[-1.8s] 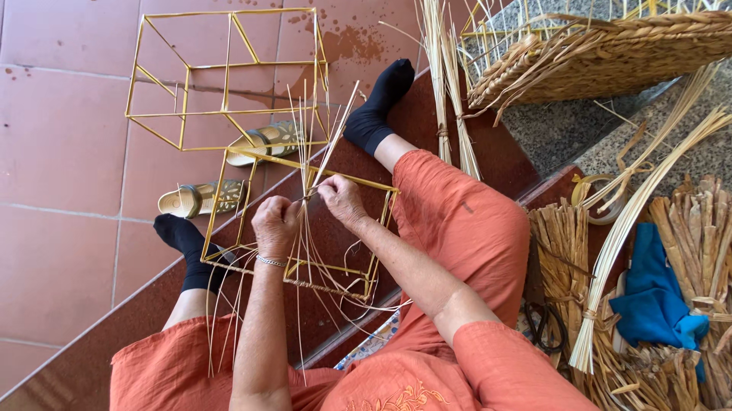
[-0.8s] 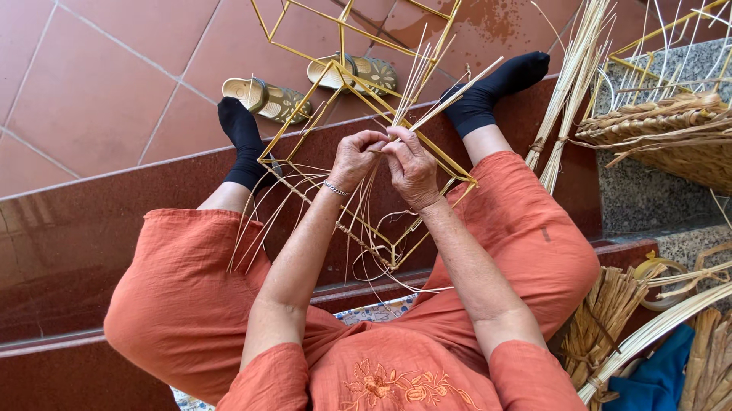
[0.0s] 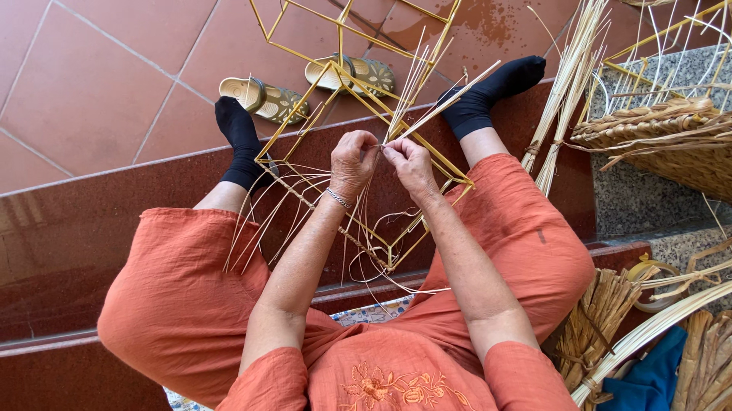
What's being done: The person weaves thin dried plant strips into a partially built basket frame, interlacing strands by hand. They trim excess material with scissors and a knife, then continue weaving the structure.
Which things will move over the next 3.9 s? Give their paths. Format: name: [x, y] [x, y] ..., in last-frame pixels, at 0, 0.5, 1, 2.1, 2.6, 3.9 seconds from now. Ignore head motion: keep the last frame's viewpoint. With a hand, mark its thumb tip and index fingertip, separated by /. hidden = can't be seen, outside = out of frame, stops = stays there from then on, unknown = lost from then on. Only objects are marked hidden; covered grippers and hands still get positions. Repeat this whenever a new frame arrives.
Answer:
yellow wire basket frame with tied plant strips: [366, 175] [365, 175] [362, 169] [192, 16] outside outside
bare yellow wire basket frame: [355, 32] [355, 32] [355, 32] [355, 32] outside [217, 80]
left hand: [377, 144]/[374, 139] [372, 148]/[369, 150] [313, 120]/[298, 101] [0, 45]/[51, 73] outside/[35, 92] outside
right hand: [379, 143]/[378, 144] [390, 144]/[392, 137] [435, 179]/[445, 164] [472, 104]/[467, 98] [431, 17]/[436, 33] outside/[400, 10]

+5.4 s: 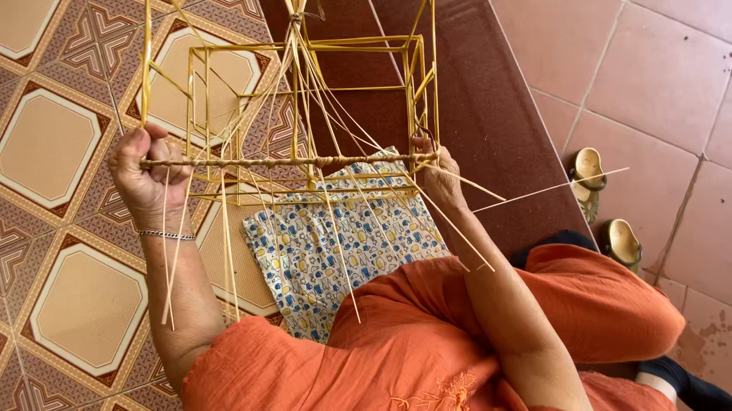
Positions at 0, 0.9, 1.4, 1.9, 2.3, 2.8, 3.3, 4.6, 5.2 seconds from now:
yellow wire basket frame with tied plant strips: [286, 91] [265, 91] [438, 140] stops
bare yellow wire basket frame: [307, 120] [298, 141] stops
long thin pale plant strip: [551, 188] [551, 188] [551, 188] [558, 201] [529, 197] [707, 245] outside [689, 402] [700, 393]
left hand: [141, 134]/[162, 140] [172, 175]/[186, 175] [432, 322]/[439, 311] [488, 224]/[482, 213] [497, 213]/[496, 208] outside [715, 359]/[725, 361] outside/[702, 399] outside
right hand: [429, 143]/[412, 145] [441, 152]/[435, 146] [681, 197]/[677, 182] outside outside outside outside outside outside

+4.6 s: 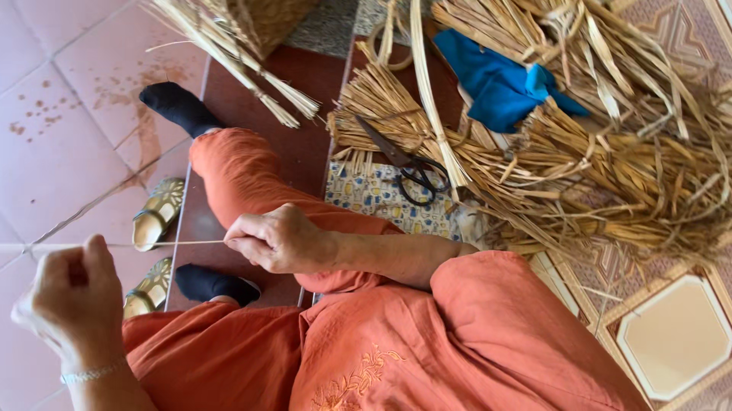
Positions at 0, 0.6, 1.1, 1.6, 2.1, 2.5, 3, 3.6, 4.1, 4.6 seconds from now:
long thin pale plant strip: [114, 244] [98, 261] [84, 275] [9, 303] outside outside outside outside outside outside
broad knife with wooden handle: hidden hidden [439, 45] outside outside [185, 32] [121, 161] [127, 192] [127, 196] [126, 198]
left hand: [101, 246]/[98, 257] [190, 222]/[185, 221] [181, 221]/[176, 214] [166, 190]/[158, 182] [134, 147]/[127, 144] [95, 140]/[93, 148] [61, 202]/[49, 193] [79, 212]/[64, 206] [93, 210]/[88, 204] [95, 209]/[94, 206]
right hand: [232, 244]/[233, 241] [411, 76]/[409, 76] [437, 67]/[450, 50] outside outside [177, 8]/outside [97, 142]/[69, 143] [113, 175]/[91, 186] [120, 181]/[92, 193] [116, 178]/[86, 195]

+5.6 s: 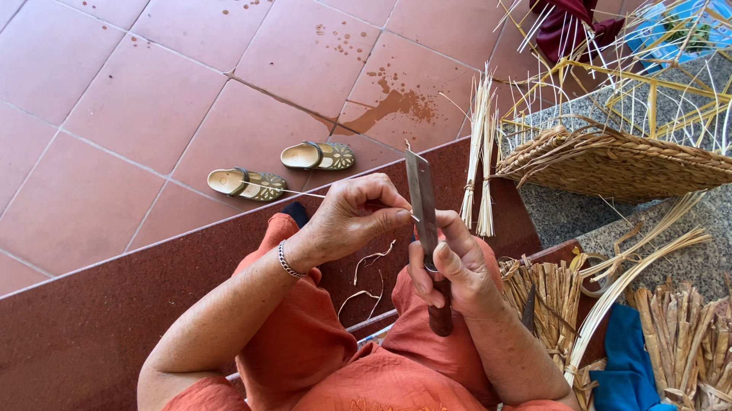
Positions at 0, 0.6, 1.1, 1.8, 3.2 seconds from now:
broad knife with wooden handle: [430, 244] [440, 247] [437, 241] [438, 237] [442, 235]
right hand: [447, 248]/[419, 216] [464, 238]/[417, 213] [464, 236]/[430, 210] [462, 230]/[431, 208] [467, 220]/[421, 207]

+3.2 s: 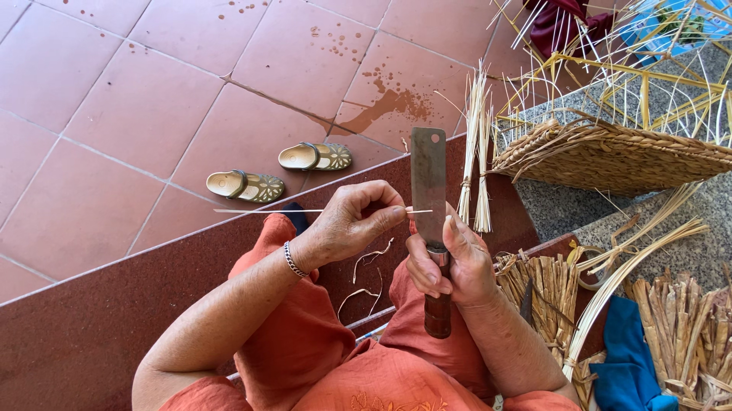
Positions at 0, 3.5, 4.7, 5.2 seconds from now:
long thin pale plant strip: [320, 211] [301, 259] [306, 278] [313, 278]
broad knife with wooden handle: [433, 233] [508, 353] [429, 359] hidden
left hand: [403, 214]/[400, 215] [382, 334]/[374, 327] [402, 340]/[381, 334] [390, 334]/[367, 337]
right hand: [456, 217]/[412, 206] [515, 359]/[467, 347] [489, 359]/[458, 363] unknown

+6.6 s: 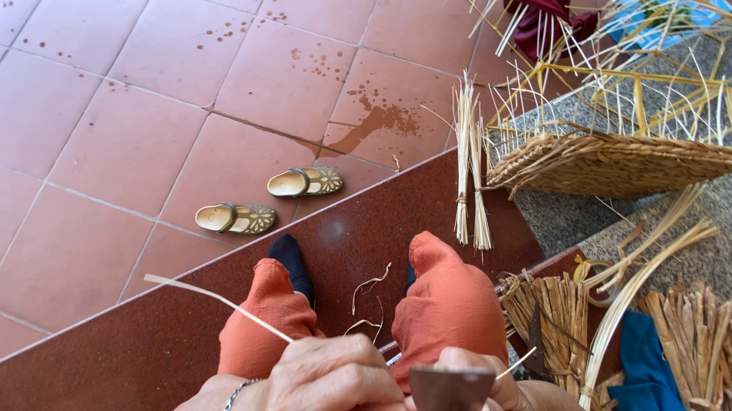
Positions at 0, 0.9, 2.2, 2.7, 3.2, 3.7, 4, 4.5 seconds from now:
long thin pale plant strip: [286, 338] [265, 341] [315, 300] [316, 251] [306, 241] [305, 242] [277, 238] [267, 231]
broad knife with wooden handle: [450, 389] [426, 369] [479, 275] [493, 228] [497, 274] [345, 262] [338, 235] [347, 220]
left hand: [393, 395]/[386, 382] [388, 370]/[355, 378] [367, 318]/[318, 307] [318, 252]/[295, 247] [300, 246]/[278, 241] [297, 247]/[289, 237] [276, 246]/[277, 236] [258, 236]/[267, 225]
right hand: [447, 338]/[409, 331] [439, 309]/[392, 300] [509, 281]/[441, 272] [525, 227]/[462, 206] [510, 306]/[440, 212] [362, 259]/[322, 239] [353, 199]/[299, 215] [357, 181]/[310, 191]

